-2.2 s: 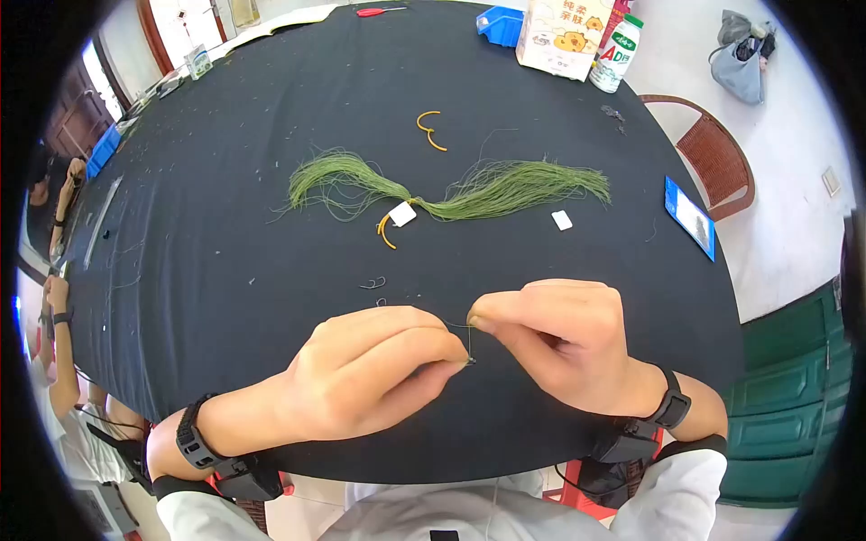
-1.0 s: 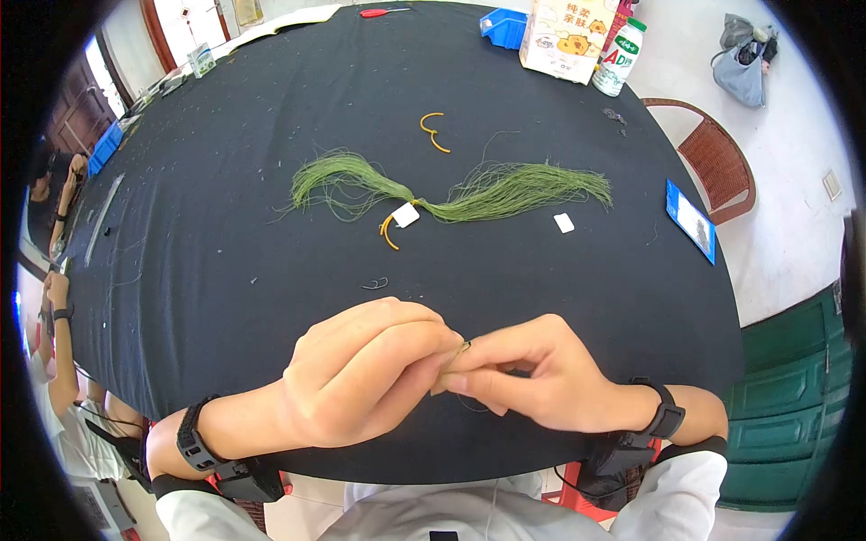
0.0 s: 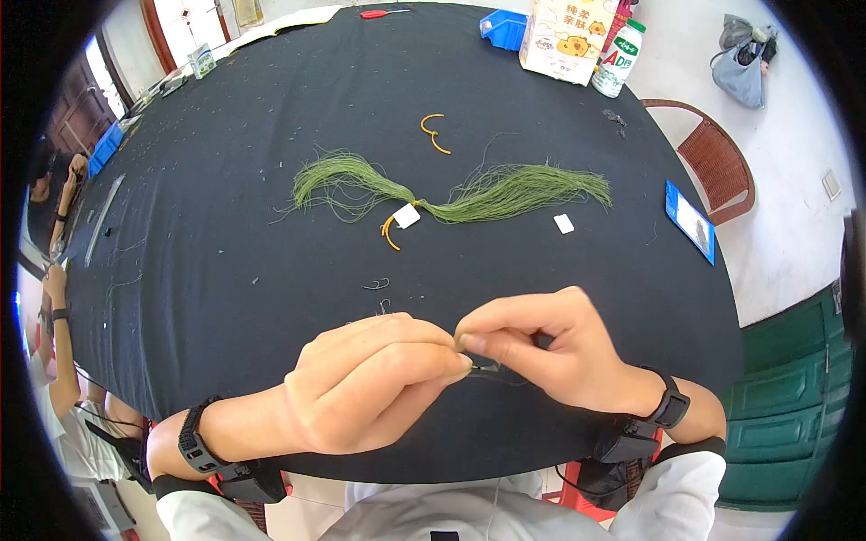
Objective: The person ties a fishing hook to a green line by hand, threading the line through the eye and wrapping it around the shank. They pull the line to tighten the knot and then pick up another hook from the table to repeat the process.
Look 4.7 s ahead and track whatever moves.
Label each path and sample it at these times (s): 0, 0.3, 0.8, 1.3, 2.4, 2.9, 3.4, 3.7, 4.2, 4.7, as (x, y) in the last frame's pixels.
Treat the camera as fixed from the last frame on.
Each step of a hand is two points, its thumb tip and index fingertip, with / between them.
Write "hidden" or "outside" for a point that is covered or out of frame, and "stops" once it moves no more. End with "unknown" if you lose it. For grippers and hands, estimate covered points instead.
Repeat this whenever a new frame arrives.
small metal fishing hook: (484, 368) (475, 365) (447, 306) (448, 287) (461, 320) (456, 325) (458, 325) (460, 328) (461, 333) (462, 337)
single green fishing line: (498, 379) (483, 399) (474, 352) (482, 316) (469, 321) (468, 320) (476, 320) (476, 321) (517, 326) (510, 375)
left hand: (442, 362)/(456, 354) (442, 357)/(456, 349) (416, 310)/(425, 302) (412, 301)/(416, 292) (435, 329)/(439, 317) (433, 333)/(437, 323) (433, 332)/(441, 320) (433, 336)/(442, 323) (434, 338)/(445, 329) (436, 341)/(447, 332)
right hand: (474, 347)/(461, 336) (460, 366)/(440, 363) (510, 313)/(499, 313) (533, 271)/(525, 263) (505, 328)/(493, 316) (509, 323)/(494, 323) (511, 325)/(515, 331) (506, 335)/(505, 325) (469, 348)/(466, 336) (471, 347)/(467, 337)

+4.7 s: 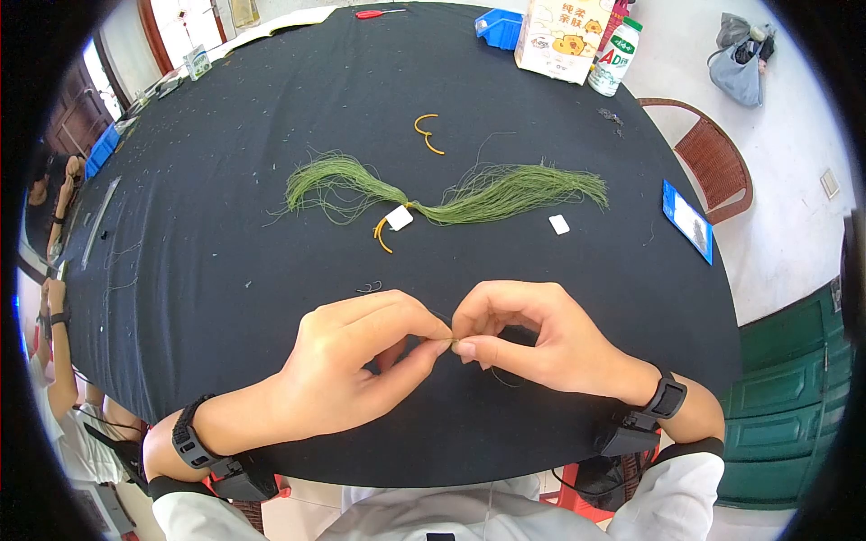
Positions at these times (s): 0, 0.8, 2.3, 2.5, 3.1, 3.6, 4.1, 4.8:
single green fishing line: (503, 380) (458, 341) (548, 394) (547, 399) (544, 402) (542, 403) (537, 391) (472, 332)
right hand: (464, 351)/(460, 341) (470, 349)/(475, 343) (470, 354)/(450, 346) (469, 356)/(456, 356) (469, 349)/(459, 359) (469, 348)/(460, 357) (470, 343)/(457, 331) (472, 356)/(468, 339)

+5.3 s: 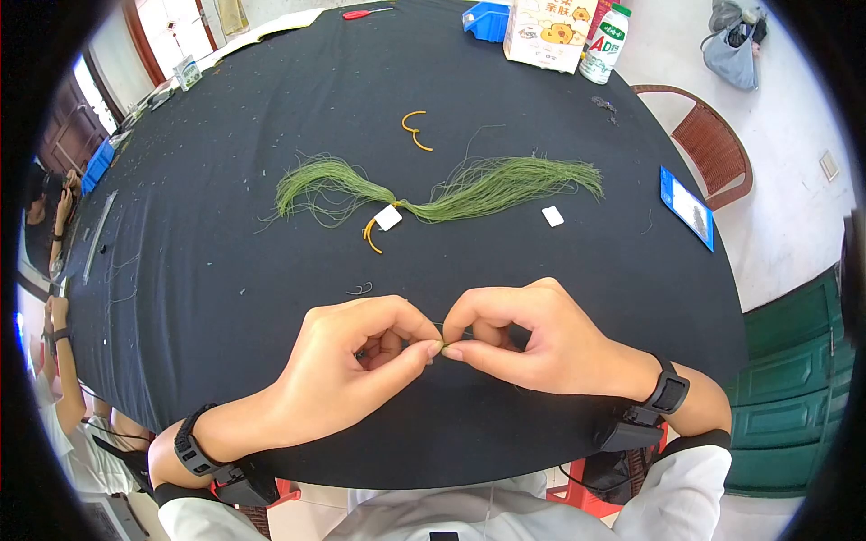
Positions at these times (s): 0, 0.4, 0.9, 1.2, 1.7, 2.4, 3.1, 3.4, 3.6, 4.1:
small metal fishing hook: (444, 346) (444, 349) (443, 346) (444, 344) (444, 344) (446, 344) (432, 320) (430, 321) (431, 322) (434, 332)
single green fishing line: (461, 331) (440, 324) (463, 326) (445, 327) (448, 330) (510, 393) (425, 346) (433, 340) (433, 345) (430, 348)
left hand: (423, 351)/(422, 345) (421, 355)/(423, 350) (426, 351)/(428, 347) (428, 345)/(429, 344) (429, 347)/(429, 345) (422, 335)/(429, 339) (408, 331)/(410, 319) (408, 333)/(411, 320) (407, 331)/(411, 323) (407, 340)/(416, 329)
right hand: (460, 355)/(457, 345) (466, 352)/(460, 343) (464, 350)/(456, 336) (465, 343)/(462, 335) (470, 339)/(460, 334) (446, 349)/(432, 363) (449, 368)/(443, 363) (464, 341)/(458, 333) (463, 348)/(456, 340) (451, 382)/(439, 371)

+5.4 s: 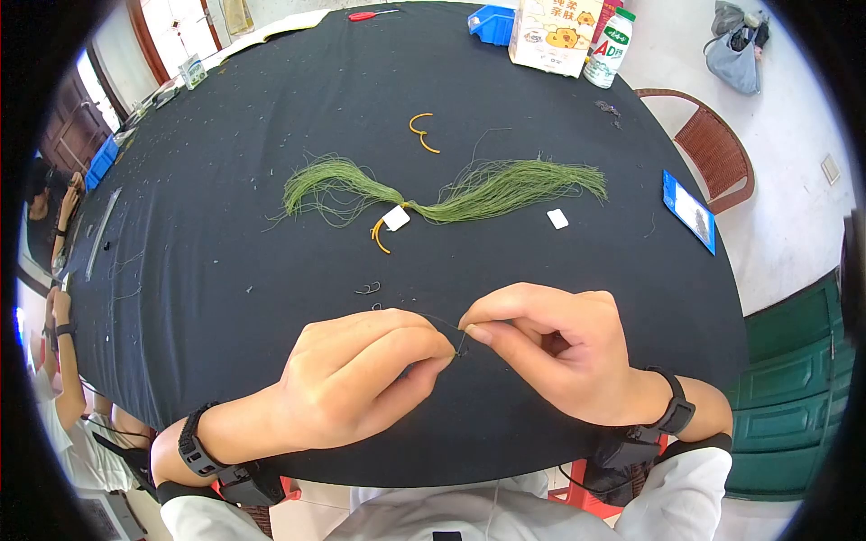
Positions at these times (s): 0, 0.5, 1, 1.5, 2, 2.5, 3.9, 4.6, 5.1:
small metal fishing hook: (459, 354) (458, 361) (447, 339) (459, 353) (461, 366) (449, 347) (472, 370) (467, 363) (461, 353)
single green fishing line: (459, 334) (454, 356) (442, 350) (465, 293) (455, 359) (467, 335) (466, 331) (461, 351) (467, 359)
left hand: (427, 358)/(443, 346) (425, 360)/(440, 348) (419, 343)/(425, 332) (427, 359)/(438, 348) (431, 364)/(439, 352) (418, 347)/(427, 338) (440, 372)/(454, 359) (433, 367)/(446, 357) (425, 353)/(438, 338)
right hand: (482, 334)/(479, 323) (456, 349)/(436, 359) (445, 373)/(432, 369) (490, 349)/(478, 337) (460, 354)/(442, 353) (456, 387)/(438, 381) (485, 326)/(476, 313) (473, 339)/(459, 337) (474, 351)/(462, 349)

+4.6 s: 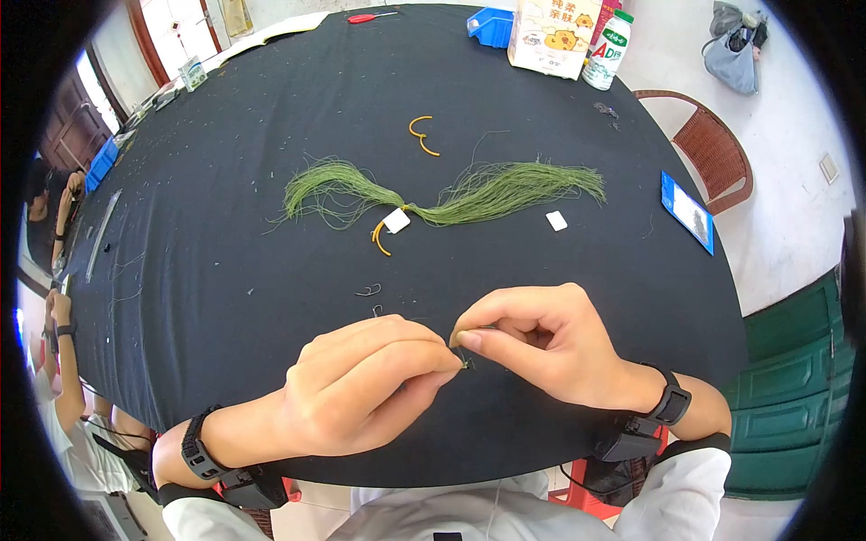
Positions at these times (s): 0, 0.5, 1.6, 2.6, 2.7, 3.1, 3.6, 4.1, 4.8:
small metal fishing hook: (467, 364) (461, 354) (447, 328) (445, 325) (445, 323) (445, 316) (451, 321) (440, 312) (446, 328)
single green fishing line: (461, 352) (467, 359) (474, 313) (440, 346) (442, 346) (461, 328) (469, 329) (450, 327) (450, 328)
left hand: (434, 367)/(446, 358) (426, 354)/(438, 339) (412, 338)/(419, 325) (421, 332)/(426, 321) (420, 333)/(429, 320) (417, 326)/(428, 318) (424, 330)/(433, 325) (418, 317)/(425, 312) (427, 331)/(436, 326)
right hand: (473, 340)/(459, 338) (474, 352)/(462, 350) (472, 368)/(465, 364) (467, 375)/(459, 368) (466, 365)/(463, 364) (490, 313)/(487, 323) (491, 300)/(493, 315) (473, 345)/(467, 356) (471, 331)/(459, 336)

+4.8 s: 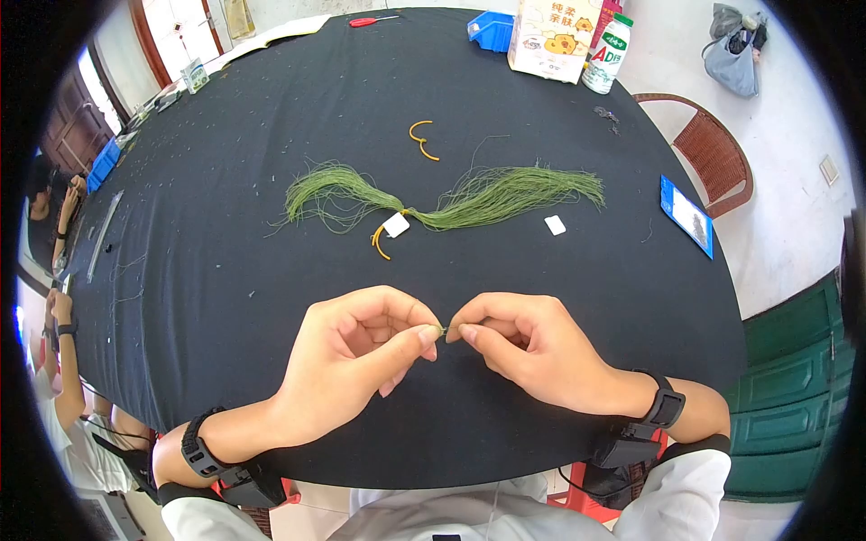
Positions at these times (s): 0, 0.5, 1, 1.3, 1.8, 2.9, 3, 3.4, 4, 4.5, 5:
small metal fishing hook: (444, 331) (453, 344) (453, 333) (441, 315) (443, 333) (432, 310) (437, 320) (459, 366) (451, 312) (447, 328) (441, 335)
single green fishing line: (448, 331) (456, 338) (469, 341) (457, 338) (441, 348) (441, 328) (440, 326) (456, 367) (462, 322) (449, 347) (470, 336)
left hand: (425, 334)/(435, 329) (437, 350)/(442, 347) (434, 346)/(438, 337) (414, 319)/(425, 314) (424, 333)/(434, 329) (409, 308)/(423, 310) unknown
right hand: (469, 334)/(457, 339) (464, 334)/(447, 344) (486, 312)/(468, 312) (481, 328)/(475, 332) (456, 378)/(435, 366) (463, 344)/(460, 376) (465, 353)/(458, 379) (458, 368)/(451, 384) (498, 324)/(486, 338) (468, 370)/(464, 369) (497, 310)/(490, 318)

